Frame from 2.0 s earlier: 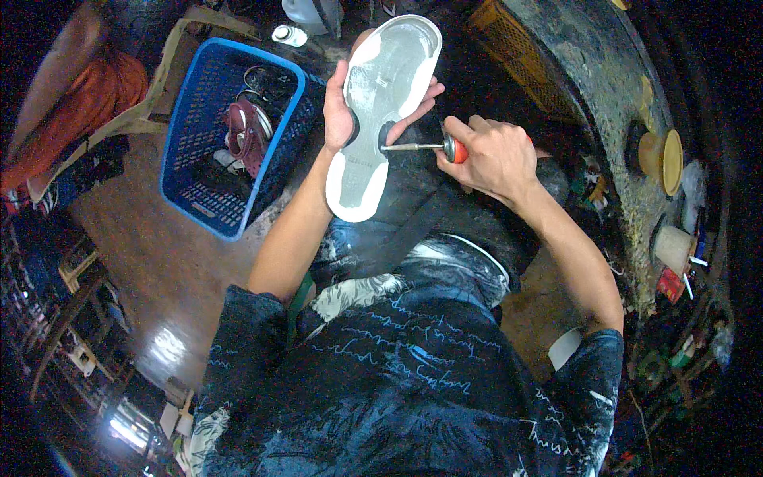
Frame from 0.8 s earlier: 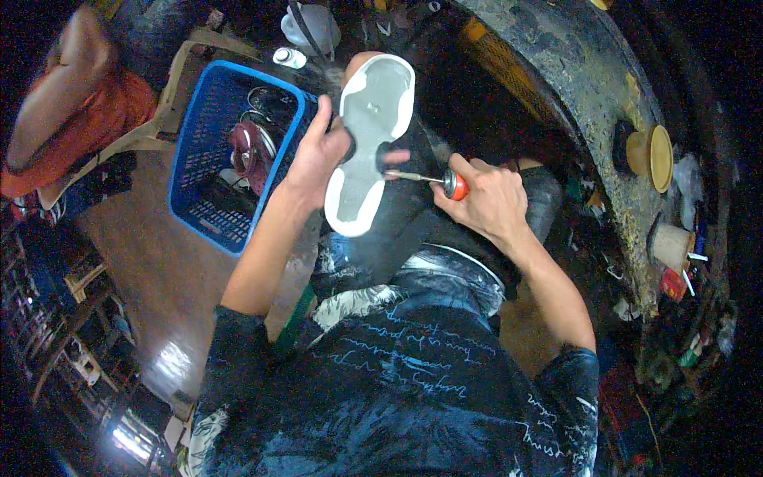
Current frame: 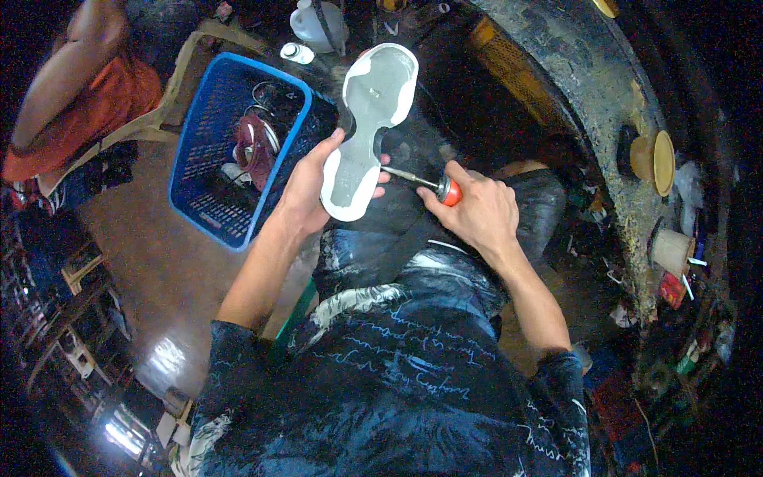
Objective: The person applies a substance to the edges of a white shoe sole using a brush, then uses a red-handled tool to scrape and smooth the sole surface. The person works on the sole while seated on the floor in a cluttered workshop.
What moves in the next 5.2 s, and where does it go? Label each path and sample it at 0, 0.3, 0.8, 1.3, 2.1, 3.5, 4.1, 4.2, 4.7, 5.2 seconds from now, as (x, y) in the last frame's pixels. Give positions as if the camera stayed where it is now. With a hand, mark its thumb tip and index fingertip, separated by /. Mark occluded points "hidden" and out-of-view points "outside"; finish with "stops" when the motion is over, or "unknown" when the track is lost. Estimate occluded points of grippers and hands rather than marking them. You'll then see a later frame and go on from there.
white and grey shoe sole: (368, 123) (372, 126) (372, 129) (373, 127) (374, 119) (384, 106) (389, 97) (394, 96) (400, 103) (400, 102)
red-handled tool with metal tip: (448, 191) (446, 180) (442, 196) (445, 195) (441, 191) (438, 216) (448, 213) (455, 207) stops
left hand: (337, 129)/(377, 145) (343, 130)/(380, 151) (343, 132)/(380, 147) (344, 133)/(381, 146) (336, 124)/(382, 131) (342, 126)/(396, 120) (346, 125)/(399, 108) (352, 123)/(401, 109) (360, 120)/(405, 113) (360, 121)/(403, 112)
right hand: (423, 194)/(453, 183) (426, 181)/(449, 167) (427, 201)/(448, 186) (430, 199)/(452, 188) (425, 195)/(447, 182) (423, 218)/(442, 202) (434, 214)/(456, 200) (440, 208)/(462, 195) stops

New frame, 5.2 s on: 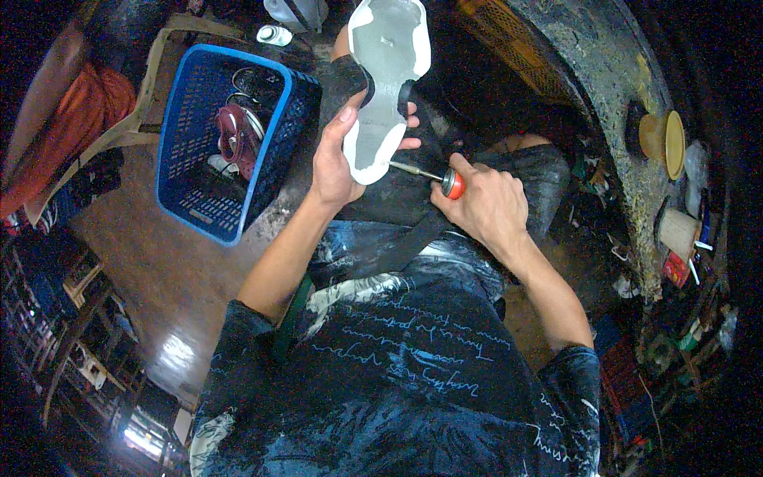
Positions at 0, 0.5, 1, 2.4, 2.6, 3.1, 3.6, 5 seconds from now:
white and grey shoe sole: (386, 79) (384, 77) (386, 72) (369, 99) (356, 98) (360, 116) (372, 94) (377, 83)
red-handled tool with metal tip: (453, 184) (454, 178) (453, 185) (484, 153) (468, 160) (466, 177) (472, 206) (457, 200)
left hand: (343, 103)/(391, 89) (348, 100)/(390, 84) (354, 97)/(391, 81) (388, 123)/(373, 91) (439, 71)/(449, 70) (340, 178)/(328, 168) (318, 119)/(371, 107) (336, 127)/(386, 87)
right hand: (437, 186)/(458, 170) (440, 179)/(460, 165) (435, 191)/(455, 177) (458, 200)/(474, 127) (446, 208)/(462, 129) (451, 219)/(468, 141) (446, 223)/(466, 185) (422, 208)/(460, 195)

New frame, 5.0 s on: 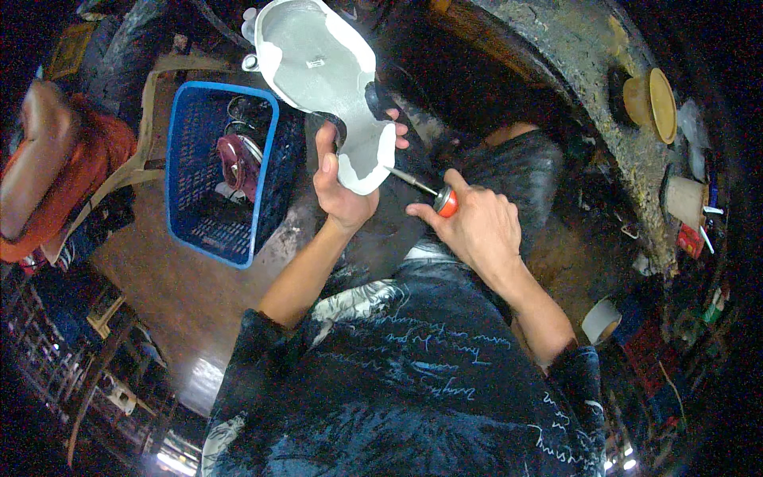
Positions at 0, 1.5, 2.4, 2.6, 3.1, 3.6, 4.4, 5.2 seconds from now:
white and grey shoe sole: (346, 100) (338, 104) (302, 104) (294, 96) (293, 55) (254, 43) (286, 33) (345, 38)
red-handled tool with metal tip: (446, 202) (433, 214) (445, 221) (453, 222) (515, 186) (498, 193) (468, 206) (550, 117)
left hand: (311, 150)/(358, 102) (302, 156)/(359, 103) (262, 206)/(374, 91) (252, 219)/(395, 88) (269, 234)/(432, 64) (231, 216)/(421, 36) (266, 191)/(437, 37) (315, 116)/(380, 26)
right hand: (411, 215)/(450, 196) (399, 225)/(439, 203) (405, 229)/(447, 205) (408, 232)/(454, 209) (478, 181)/(521, 165) (459, 189)/(500, 166) (423, 211)/(463, 173) (505, 102)/(520, 84)

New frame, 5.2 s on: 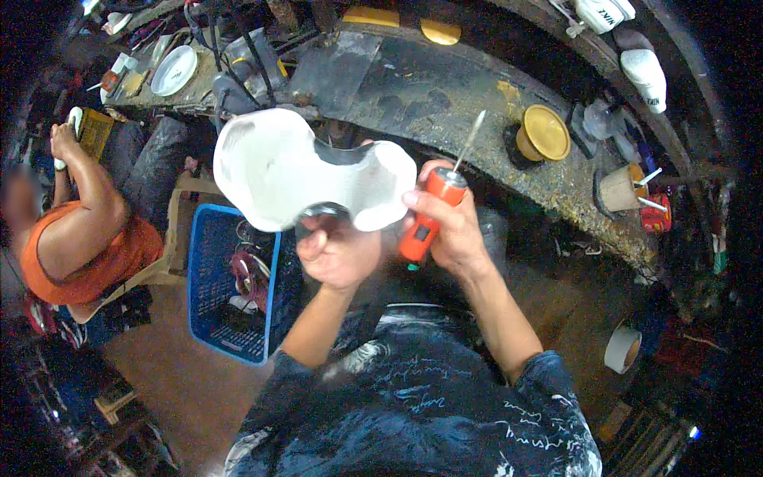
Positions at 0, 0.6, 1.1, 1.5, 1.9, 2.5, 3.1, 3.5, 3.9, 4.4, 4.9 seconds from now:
white and grey shoe sole: (312, 181) (359, 267) (346, 265) stops
red-handled tool with metal tip: (442, 193) (414, 151) (369, 152) (420, 205) (414, 203) (415, 228) (416, 217) (417, 223) (417, 193) (416, 203) (418, 214)
left hand: (302, 227)/(332, 169) (325, 213)/(377, 193) (305, 196)/(358, 180) (334, 180)/(362, 173) (338, 183)/(366, 179) (334, 182)/(365, 178) (336, 184)/(365, 180) (336, 185)/(366, 180) (343, 184)/(372, 181) (339, 184)/(369, 180) (331, 184)/(364, 177)
right hand: (407, 196)/(420, 179) (385, 180)/(392, 152) (343, 183)/(358, 157) (407, 222)/(425, 193) (405, 216)/(417, 192) (406, 240)/(416, 215) (407, 230)/(419, 206) (410, 233)/(418, 211) (421, 190)/(417, 179) (421, 203)/(411, 186) (418, 223)/(414, 204)

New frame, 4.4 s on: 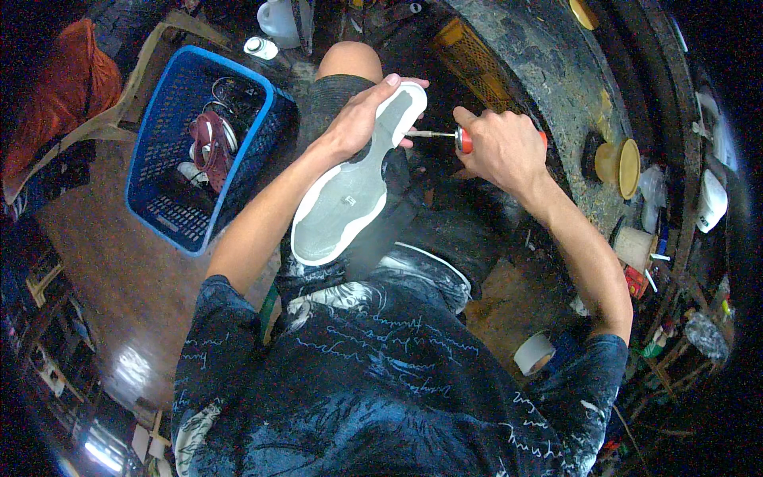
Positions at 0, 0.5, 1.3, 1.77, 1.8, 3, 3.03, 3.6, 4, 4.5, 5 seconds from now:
red-handled tool with metal tip: (464, 140) (460, 152) (442, 177) (433, 182) (436, 181) (425, 188) (425, 189) (440, 174) (445, 171) (443, 166) (440, 161)
left hand: (395, 74)/(422, 86) (385, 70)/(419, 81) (344, 84)/(399, 100) (344, 86)/(398, 99) (344, 86)/(398, 99) (340, 83)/(398, 100) (340, 83)/(398, 100) (341, 85)/(401, 99) (338, 85)/(400, 96) (348, 86)/(401, 100) (341, 86)/(401, 100)
right hand: (470, 143)/(467, 119) (456, 162)/(461, 139) (428, 180)/(445, 166) (421, 186)/(438, 171) (421, 185)/(438, 170) (410, 191)/(425, 172) (412, 191)/(426, 171) (429, 178)/(439, 158) (435, 173)/(446, 156) (433, 169)/(446, 153) (426, 167)/(438, 148)

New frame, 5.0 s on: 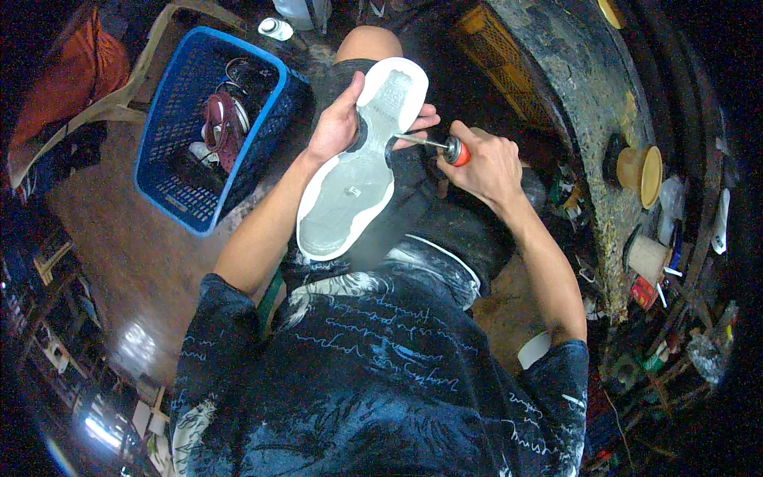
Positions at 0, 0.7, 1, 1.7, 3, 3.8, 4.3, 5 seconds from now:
white and grey shoe sole: (366, 163) (367, 163) (367, 164) (368, 164) (367, 163) (360, 149) (357, 135) (355, 138)
red-handled tool with metal tip: (457, 151) (451, 159) (456, 152) (457, 161) (461, 156) (454, 100) (455, 144) (447, 140)
left hand: (354, 69)/(418, 86) (359, 69)/(420, 85) (362, 71)/(420, 85) (362, 70)/(421, 86) (356, 70)/(419, 83) (318, 129)/(382, 148) (332, 105)/(375, 129) (336, 108)/(374, 132)
right hand: (441, 157)/(455, 137) (442, 165)/(450, 142) (455, 150)/(457, 132) (460, 161)/(452, 141) (447, 162)/(464, 143) (425, 83)/(440, 88) (438, 142)/(461, 131) (442, 139)/(450, 123)

